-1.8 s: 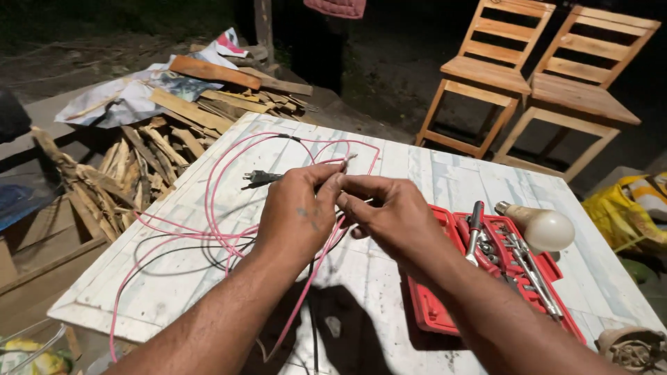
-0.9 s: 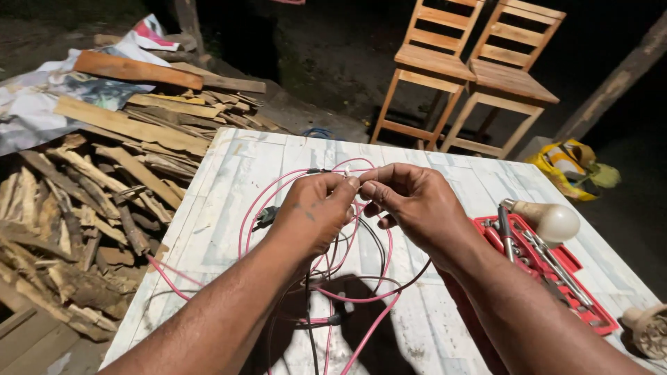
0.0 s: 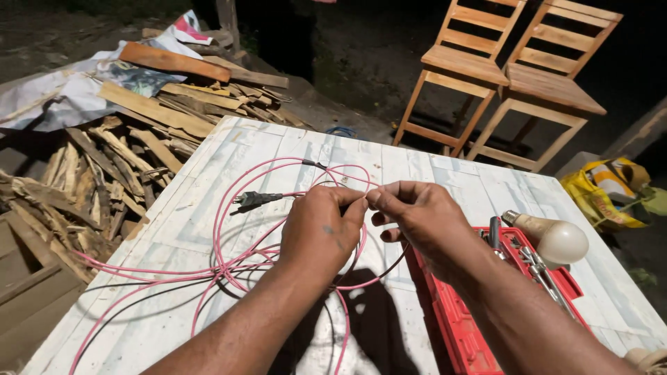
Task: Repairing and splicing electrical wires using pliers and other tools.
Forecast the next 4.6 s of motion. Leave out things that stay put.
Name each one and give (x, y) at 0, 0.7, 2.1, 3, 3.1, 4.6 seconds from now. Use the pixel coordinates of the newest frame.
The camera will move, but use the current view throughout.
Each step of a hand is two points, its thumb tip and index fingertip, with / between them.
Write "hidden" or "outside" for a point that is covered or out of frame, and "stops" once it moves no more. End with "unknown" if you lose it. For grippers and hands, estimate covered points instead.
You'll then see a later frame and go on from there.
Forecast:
pink and black wire with plug: (273, 234) (286, 234) (277, 230) (303, 233) (303, 233) (294, 237)
red-handled pliers: hidden hidden (396, 200) (411, 252) (410, 253) (417, 256)
ratchet wrench with red and black handle: (495, 236) (495, 236) (495, 236) (495, 236) (504, 263) (445, 210)
left hand: (364, 200)/(362, 203) (375, 218)/(366, 224) (379, 187)/(380, 191) (387, 224)/(380, 232) stops
right hand: (370, 192)/(370, 206) (442, 197)/(431, 202) (436, 175)/(422, 189) (501, 290)/(513, 283) (484, 286)/(503, 284) (493, 219)/(487, 225)

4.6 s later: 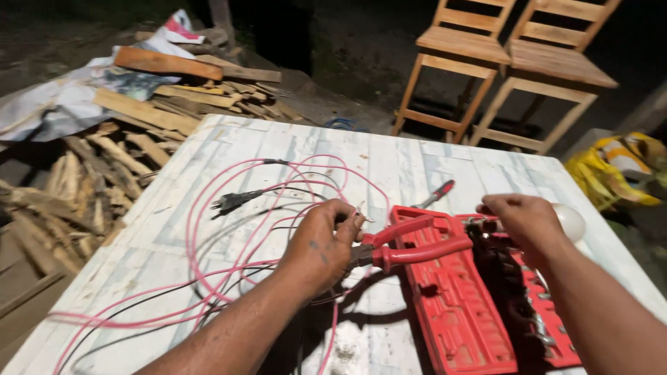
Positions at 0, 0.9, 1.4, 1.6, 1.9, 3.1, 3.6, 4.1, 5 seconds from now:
pink and black wire with plug: (266, 234) (285, 227) (284, 227) (283, 224) (285, 226) (257, 229) (263, 231) (257, 230) (251, 226)
red-handled pliers: (393, 248) (417, 247) (416, 248) (417, 247) (420, 251) (432, 247) (411, 265) (411, 265) (420, 264)
steel socket extension bar: hidden (561, 288) (561, 288) (561, 288) (543, 268) (528, 299) stops
left hand: (363, 220)/(358, 226) (389, 216)/(384, 222) (387, 214)/(380, 219) (388, 214)/(382, 220) (390, 216)/(383, 220) (343, 207)/(337, 204) (352, 203)/(343, 197) (350, 210)/(341, 199) (357, 230)/(353, 218)
right hand: (482, 206)/(477, 212) (469, 306)/(472, 288) (444, 317)/(445, 300) (461, 303)/(463, 286) (535, 282)/(542, 268) (427, 295)/(427, 285) (404, 307)/(395, 289) (413, 306)/(408, 271) (452, 291)/(435, 270)

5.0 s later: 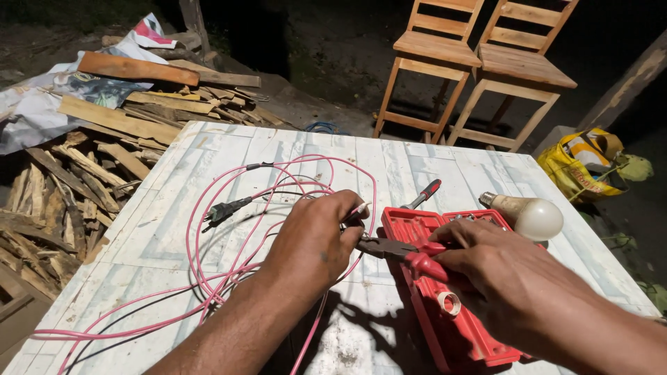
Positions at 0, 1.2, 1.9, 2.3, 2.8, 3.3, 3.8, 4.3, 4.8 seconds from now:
pink and black wire with plug: (255, 231) (266, 231) (264, 231) (264, 231) (265, 228) (266, 228) (265, 227) (277, 233) (282, 241)
red-handled pliers: (422, 260) (422, 244) (419, 227) (407, 232) (428, 226) (436, 221) (440, 229) (445, 259) (456, 266)
left hand: (362, 230)/(357, 218) (361, 211)/(351, 198) (354, 176)/(343, 169) (355, 177)/(345, 171) (357, 186)/(345, 178) (364, 205)/(360, 190) (365, 208)/(364, 185) (345, 233)/(358, 231) (372, 230)/(370, 230)
right hand: (455, 285)/(436, 265) (436, 276)/(428, 250) (409, 263)/(409, 255) (401, 264)/(404, 258) (444, 264)/(431, 236) (465, 242)/(448, 227) (468, 256)/(460, 252) (474, 292)/(449, 285) (477, 317)/(460, 322)

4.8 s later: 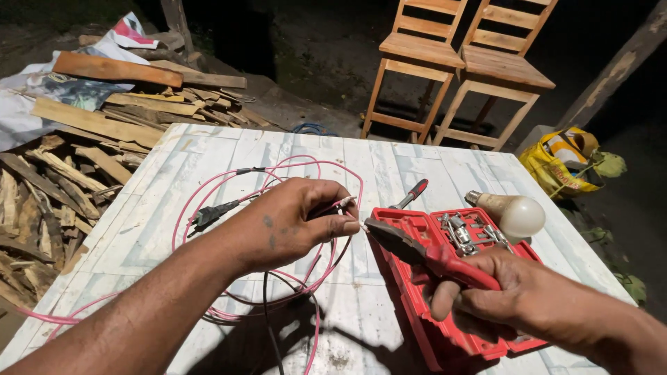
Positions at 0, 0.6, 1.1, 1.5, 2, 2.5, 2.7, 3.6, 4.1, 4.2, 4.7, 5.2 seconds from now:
pink and black wire with plug: (266, 242) (275, 240) (270, 241) (246, 232) (252, 233) (252, 233) (252, 233) (259, 237) stops
red-handled pliers: (440, 260) (429, 278) (408, 235) (404, 245) (437, 251) (437, 261) (437, 264) (418, 273) (411, 273) (412, 268) (408, 273) (412, 257)
left hand: (357, 228)/(355, 228) (286, 164)/(287, 183) (340, 174)/(337, 178) (343, 187)/(334, 184) (356, 221)/(351, 210) (362, 237)/(361, 226) (359, 239)/(361, 230) (358, 221)/(355, 230) (353, 207)/(339, 217) (353, 207)/(340, 216) (355, 209)/(339, 219) (352, 216)/(341, 231)
right hand: (461, 309)/(445, 315) (441, 332)/(422, 333) (406, 284)/(396, 264) (402, 290)/(394, 272) (469, 288)/(440, 256) (471, 293)/(443, 266) (474, 293)/(447, 273) (436, 312)/(419, 288) (428, 318)/(420, 292) (433, 314)/(426, 284) (428, 317)/(403, 291) (425, 302)/(413, 264)

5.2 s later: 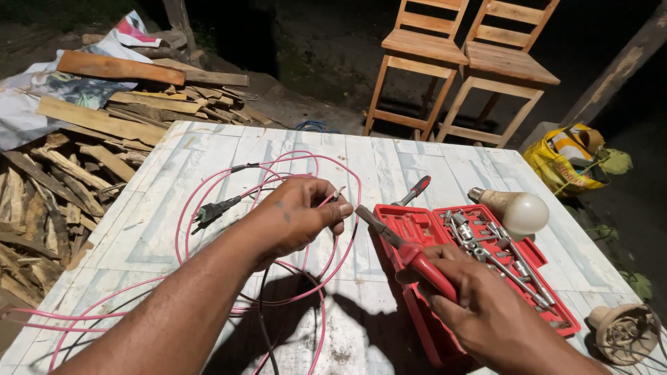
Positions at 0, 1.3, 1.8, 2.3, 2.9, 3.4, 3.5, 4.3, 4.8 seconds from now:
pink and black wire with plug: (261, 237) (247, 228) (253, 229) (249, 231) (251, 232) (267, 235) (268, 234) (254, 228) (258, 229)
red-handled pliers: (412, 255) (445, 271) stops
left hand: (352, 214)/(340, 229) (364, 217)/(359, 216) (371, 207)/(358, 224) (343, 180)/(343, 196) (362, 189)/(360, 197) (351, 187)/(339, 194) (364, 199)/(365, 224) (324, 192)/(348, 151) (377, 203)/(383, 212)
right hand: (426, 300)/(414, 262) (367, 210)/(373, 219) (378, 213)/(388, 203) (375, 208)/(373, 217) (375, 190)/(369, 200) (380, 202)/(381, 195) (390, 206)/(390, 191) (388, 212)/(390, 208) (392, 199)/(394, 196)

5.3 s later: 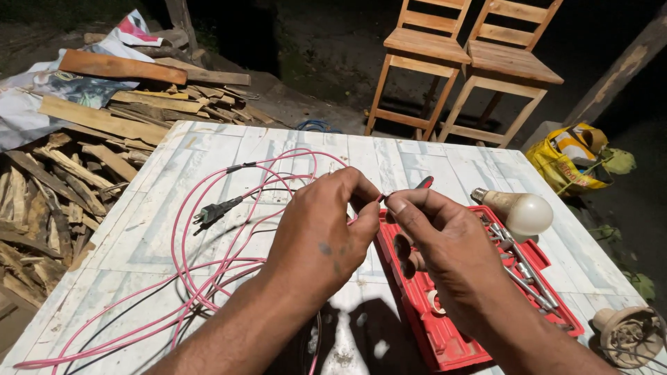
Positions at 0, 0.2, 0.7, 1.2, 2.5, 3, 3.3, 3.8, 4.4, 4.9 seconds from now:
left hand: (377, 209)/(371, 204) (376, 209)/(368, 203) (376, 216)/(369, 216) (380, 232)/(371, 233) (384, 234)/(373, 231) (371, 216)/(361, 221) (363, 212)/(352, 218) (341, 208)/(333, 219) (356, 190)/(357, 199) (354, 190)/(355, 198)
right hand: (396, 204)/(388, 207) (397, 204)/(387, 210) (406, 196)/(402, 200) (399, 224)/(392, 227) (399, 225)/(399, 233) (388, 216)/(391, 225) (388, 204)/(391, 209) (437, 186)/(438, 201) (410, 194)/(396, 190) (387, 180)/(370, 182)

